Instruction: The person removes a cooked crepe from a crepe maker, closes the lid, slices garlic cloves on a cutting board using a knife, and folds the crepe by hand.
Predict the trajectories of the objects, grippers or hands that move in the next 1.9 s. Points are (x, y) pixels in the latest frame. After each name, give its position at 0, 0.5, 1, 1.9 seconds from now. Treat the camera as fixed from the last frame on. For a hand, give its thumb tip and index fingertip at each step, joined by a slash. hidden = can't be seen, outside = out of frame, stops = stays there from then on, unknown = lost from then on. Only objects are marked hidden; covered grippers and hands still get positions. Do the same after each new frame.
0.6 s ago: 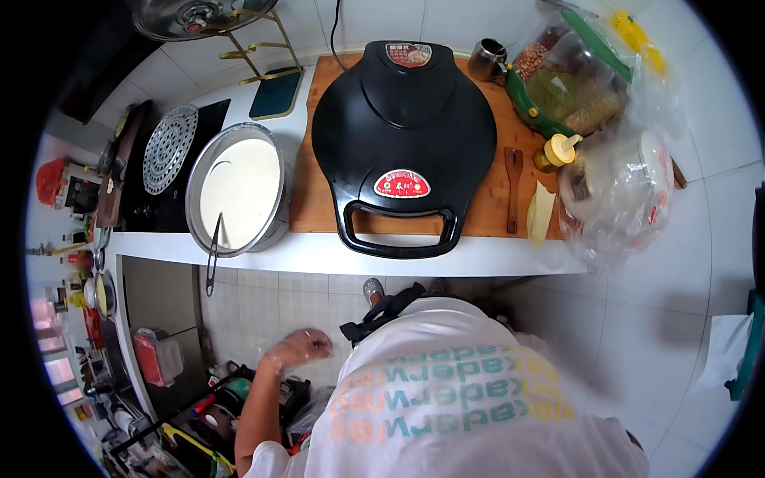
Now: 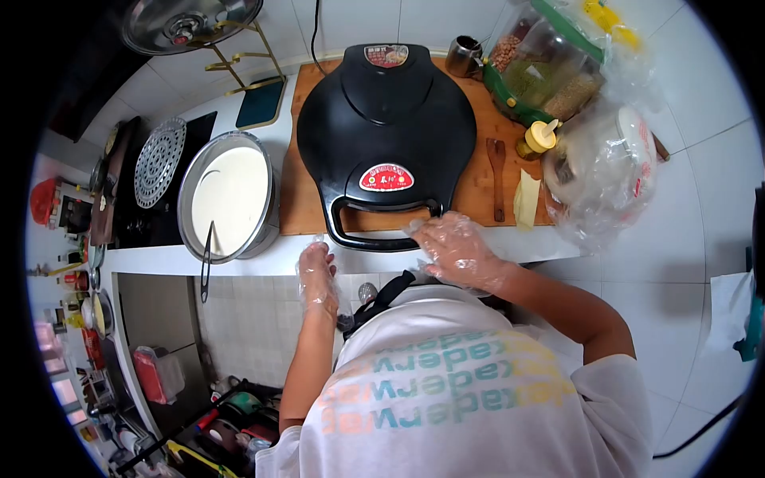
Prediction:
left hand: (319, 244)/(322, 243) (333, 241)/(339, 238) (332, 241)/(341, 233) (329, 243)/(344, 241)
right hand: (428, 263)/(416, 236) (423, 241)/(424, 241) (410, 253)/(413, 242) (410, 266)/(412, 252)

